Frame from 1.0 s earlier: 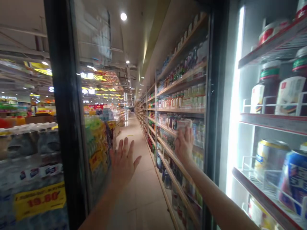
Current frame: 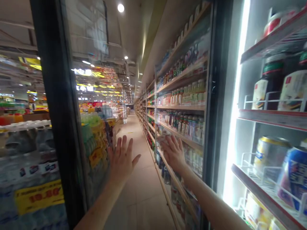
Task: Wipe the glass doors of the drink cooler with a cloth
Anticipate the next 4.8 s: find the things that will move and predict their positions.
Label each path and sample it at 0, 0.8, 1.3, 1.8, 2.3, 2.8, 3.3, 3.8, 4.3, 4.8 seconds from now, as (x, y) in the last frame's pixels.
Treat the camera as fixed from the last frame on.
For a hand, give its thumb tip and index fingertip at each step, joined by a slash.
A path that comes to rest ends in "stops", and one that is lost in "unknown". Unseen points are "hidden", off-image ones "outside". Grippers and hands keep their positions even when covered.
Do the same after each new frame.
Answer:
small pale cleaning cloth: (167, 141) (175, 128) (189, 120) (183, 117) (163, 124) (191, 114) (184, 112) (138, 130) (106, 154) (98, 129)
left hand: (138, 152)/(132, 139) (138, 153)/(133, 140) (137, 153)/(133, 139) (133, 139)/(128, 122) (133, 140)/(128, 123) (132, 139)/(128, 123) (133, 139)/(129, 123) (100, 142)/(102, 126) (79, 147)/(85, 131) (77, 131)/(77, 112)
right hand: (171, 148)/(166, 138) (174, 138)/(173, 128) (179, 133)/(179, 123) (172, 132)/(173, 121) (169, 132)/(165, 122) (184, 124)/(185, 115) (170, 129)/(170, 119) (143, 147)/(136, 139) (119, 160)/(107, 154) (109, 137)/(97, 129)

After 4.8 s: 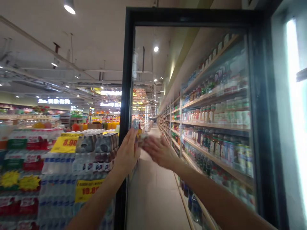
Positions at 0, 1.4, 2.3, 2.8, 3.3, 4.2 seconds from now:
small pale cleaning cloth: (144, 140) (214, 131) (200, 134) (222, 121) (232, 116) (227, 101)
left hand: (135, 141)/(136, 127) (166, 142)/(161, 126) (170, 144)/(165, 127) (170, 140)/(167, 122) unknown
right hand: (151, 148)/(144, 140) (208, 144)/(207, 133) (211, 144)/(205, 134) (215, 133)/(214, 123) (217, 127)/(218, 117) (217, 113)/(217, 103)

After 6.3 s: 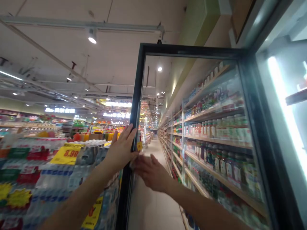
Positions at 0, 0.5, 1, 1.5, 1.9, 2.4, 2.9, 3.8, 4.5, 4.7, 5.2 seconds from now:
small pale cleaning cloth: (137, 162) (167, 166) (194, 149) (185, 161) (192, 157) (213, 160) (228, 160) (227, 152) (215, 144) (251, 138) (225, 128)
left hand: (134, 149)/(136, 130) (153, 177)/(154, 148) (155, 176)/(155, 150) (164, 181)/(162, 156) (181, 181)/(179, 155) (181, 179)/(179, 155) (179, 178)/(178, 155) (176, 174)/(175, 153) stops
right hand: (145, 175)/(136, 166) (173, 171)/(166, 162) (186, 172)/(184, 159) (187, 177)/(184, 163) (199, 171)/(197, 157) (209, 177)/(207, 163) (216, 177)/(219, 162) (231, 162)/(229, 149) (222, 154)/(218, 143) (234, 146)/(234, 136) (216, 141)/(216, 131)

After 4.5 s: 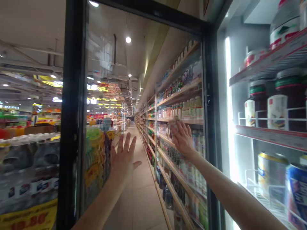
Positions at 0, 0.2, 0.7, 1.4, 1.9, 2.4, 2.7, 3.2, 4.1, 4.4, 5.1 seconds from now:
small pale cleaning cloth: (175, 124) (202, 116) (184, 108) (193, 108) (156, 113) (133, 133) (134, 129) (154, 126) (203, 113) (183, 113) (144, 123)
left hand: (136, 159)/(135, 138) (136, 158)/(135, 138) (136, 158)/(136, 138) (127, 143)/(123, 122) (128, 143)/(123, 122) (128, 143)/(123, 123) (128, 146)/(123, 124) (127, 146)/(123, 124) stops
right hand: (180, 132)/(178, 123) (189, 124)/(191, 115) (176, 122)/(176, 112) (181, 119)/(182, 110) (156, 130)/(151, 121) (142, 139)/(133, 132) (145, 137)/(137, 130) (157, 136)/(154, 127) (189, 120)/(192, 113) (181, 124)/(179, 115) (154, 129)/(148, 121)

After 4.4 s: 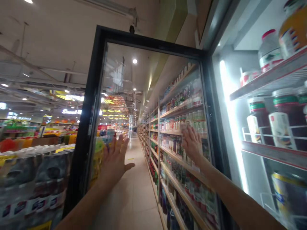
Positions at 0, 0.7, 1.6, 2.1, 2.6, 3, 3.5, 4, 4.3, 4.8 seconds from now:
small pale cleaning cloth: (186, 128) (149, 138) (153, 135) (154, 128) (133, 136) (132, 139) (126, 214) (140, 181) (154, 202) (149, 141)
left hand: (129, 160)/(127, 140) (129, 161)/(127, 140) (130, 160)/(129, 140) (167, 135)/(164, 126) (146, 152)/(143, 138) (140, 163)/(142, 146) (120, 228)/(133, 209) (137, 200)/(147, 185) (147, 214)/(158, 198) (150, 160)/(155, 147)
right hand: (185, 139)/(183, 130) (159, 144)/(152, 136) (154, 148)/(149, 139) (169, 146)/(170, 135) (171, 146)/(173, 134) stops

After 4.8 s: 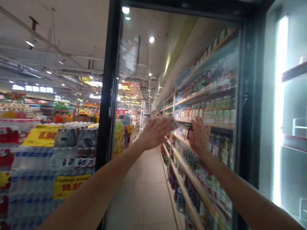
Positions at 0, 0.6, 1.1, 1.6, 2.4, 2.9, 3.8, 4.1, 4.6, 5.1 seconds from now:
small pale cleaning cloth: (166, 124) (165, 117) (178, 121) (138, 115) (122, 127) (153, 114) (182, 109) (149, 87) (163, 107) (167, 108)
left hand: (166, 141)/(171, 130) (171, 135)/(175, 121) (172, 126)/(177, 114) (145, 129)/(146, 116) (137, 149)/(137, 136) (155, 125)/(158, 113) (178, 116)/(184, 105) (160, 101)/(159, 89) (158, 116)/(162, 105) (165, 114)/(171, 103)

